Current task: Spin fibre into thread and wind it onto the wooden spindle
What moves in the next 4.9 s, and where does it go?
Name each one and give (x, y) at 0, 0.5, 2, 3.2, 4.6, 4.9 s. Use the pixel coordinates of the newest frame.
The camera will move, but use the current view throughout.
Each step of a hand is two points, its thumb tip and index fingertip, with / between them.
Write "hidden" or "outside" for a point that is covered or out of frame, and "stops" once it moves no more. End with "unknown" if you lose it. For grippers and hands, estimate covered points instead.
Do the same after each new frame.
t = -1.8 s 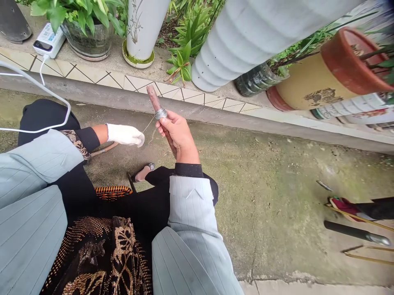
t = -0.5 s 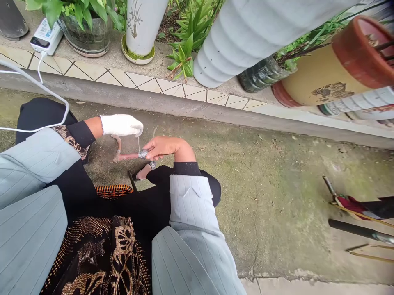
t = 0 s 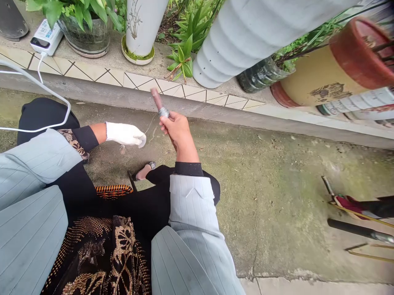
wooden spindle wound with grey thread: (164, 115) (146, 152) (158, 129) (147, 150) (153, 144) (171, 114)
left hand: (140, 143)/(140, 147) (137, 128)/(137, 133) unknown
right hand: (158, 117)/(159, 119) (149, 159)/(149, 159) (154, 133)/(158, 132) (150, 156)/(151, 155) (153, 148)/(155, 147) (164, 120)/(160, 122)

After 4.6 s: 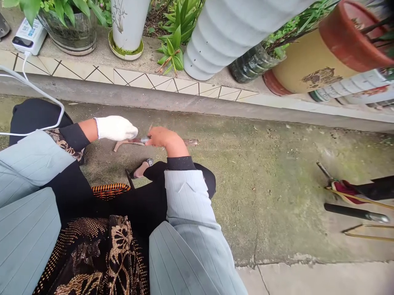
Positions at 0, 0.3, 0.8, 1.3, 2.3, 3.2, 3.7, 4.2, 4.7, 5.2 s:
wooden spindle wound with grey thread: (147, 140) (159, 108) (148, 125) (153, 107) (149, 122) (135, 151) (147, 122) (158, 102) (133, 148) (149, 124)
left hand: (133, 136)/(129, 139) (134, 125)/(136, 128) (133, 137)/(130, 139) (134, 126)/(136, 128) (132, 125)/(133, 128) (133, 127)/(131, 129) (130, 137)/(127, 138) (133, 130)/(128, 132) (130, 132)/(127, 134) (129, 142)/(128, 143)
right hand: (146, 144)/(149, 144) (152, 114)/(150, 117) (147, 131)/(150, 130) (147, 110)/(143, 112) (147, 126)/(139, 121) (140, 159)/(137, 158) (143, 129)/(146, 129) (151, 105)/(148, 112) (138, 152)/(141, 153) (146, 128)/(150, 127)

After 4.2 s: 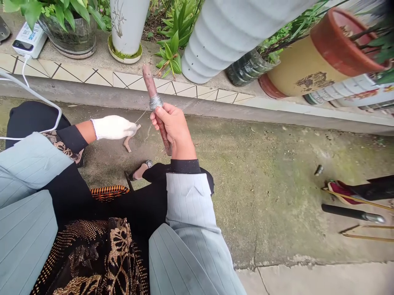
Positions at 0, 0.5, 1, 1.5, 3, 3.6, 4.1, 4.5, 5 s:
wooden spindle wound with grey thread: (156, 105) (132, 150) (148, 126) (146, 119) (159, 112) (156, 113) (151, 121) (142, 151) (155, 115)
left hand: (132, 132)/(127, 134) (129, 134)/(126, 136) (128, 144)/(127, 145) unknown
right hand: (150, 108)/(147, 114) (137, 154)/(140, 155) (145, 130)/(149, 129) (139, 127)/(138, 129) (157, 116)/(147, 119) (151, 114)/(153, 118) (144, 127)/(141, 130) (144, 153)/(148, 153) (148, 119)/(151, 122)

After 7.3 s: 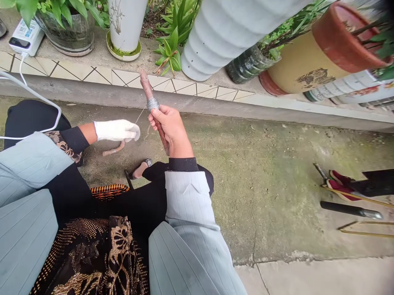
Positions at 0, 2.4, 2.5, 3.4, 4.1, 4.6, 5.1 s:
wooden spindle wound with grey thread: (153, 107) (157, 109) (152, 117) (149, 114) (146, 115) (145, 126) (138, 95)
left hand: (135, 136)/(135, 141) (134, 138)/(130, 141) (133, 141)/(127, 143) (135, 139)/(132, 143) (132, 122)/(129, 127) (129, 101)/(126, 104) (134, 112)/(132, 117)
right hand: (147, 107)/(148, 113) (149, 114)/(148, 119) (144, 121)/(149, 124) (142, 117)/(145, 124) (144, 122)/(143, 127) (147, 130)/(149, 130) (138, 103)/(136, 107)

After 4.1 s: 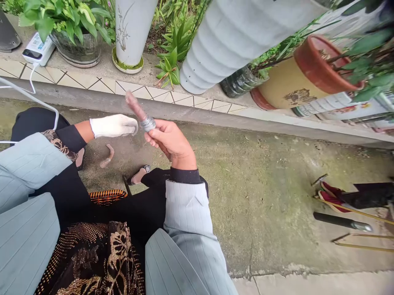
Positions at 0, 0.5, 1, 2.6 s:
wooden spindle wound with grey thread: (149, 125) (146, 134) (142, 107) (154, 104)
left hand: (135, 130)/(132, 134) (132, 111)/(129, 113) (136, 121)/(134, 125) (142, 130)/(140, 133)
right hand: (147, 132)/(145, 136) (148, 137)/(150, 138) (141, 114)/(139, 117) (151, 108)/(151, 112)

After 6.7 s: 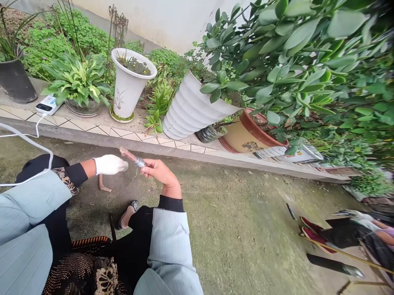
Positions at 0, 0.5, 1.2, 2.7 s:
wooden spindle wound with grey thread: (140, 164) (123, 185) (129, 183) (146, 158)
right hand: (140, 169)/(137, 168) (128, 192)/(130, 192) (132, 187)/(135, 189) (144, 162)/(145, 164)

